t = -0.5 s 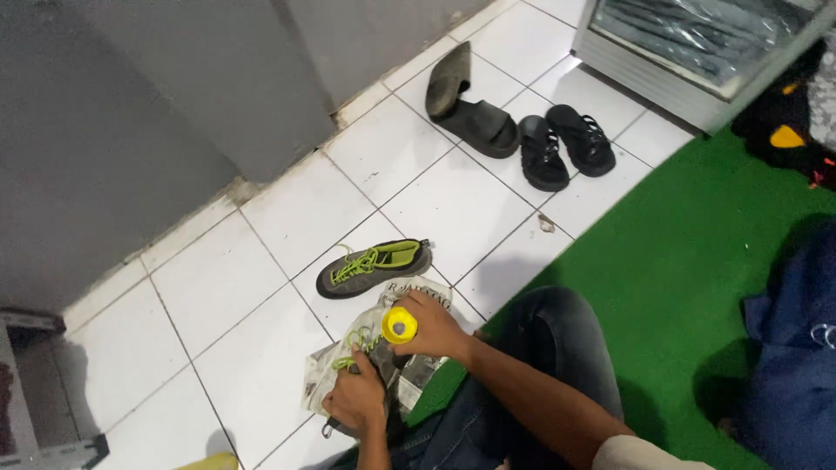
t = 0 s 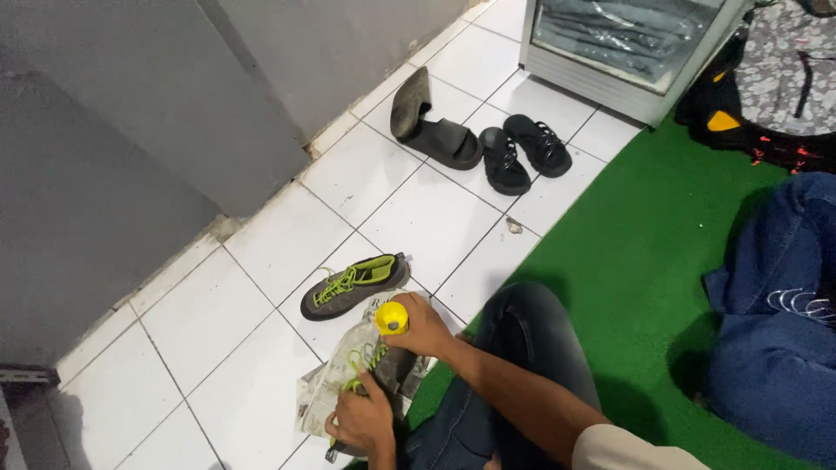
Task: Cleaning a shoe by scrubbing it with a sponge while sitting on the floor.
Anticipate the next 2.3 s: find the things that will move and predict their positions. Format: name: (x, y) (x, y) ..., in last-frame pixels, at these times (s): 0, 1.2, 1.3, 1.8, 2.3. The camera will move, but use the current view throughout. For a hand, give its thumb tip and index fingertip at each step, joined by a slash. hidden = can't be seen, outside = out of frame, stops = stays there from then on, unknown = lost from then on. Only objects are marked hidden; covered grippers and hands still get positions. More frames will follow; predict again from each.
yellow cap-shaped scrubber: (392, 319) (407, 302) (402, 312) (371, 415) (437, 288)
left hand: (364, 371)/(360, 396) (362, 406)/(352, 406) (359, 407)/(352, 406) (346, 400)/(350, 404) (351, 403)/(356, 408)
right hand: (384, 343)/(389, 304) (397, 322)/(410, 286) (395, 332)/(403, 292) (376, 429)/(367, 395) (426, 291)/(443, 281)

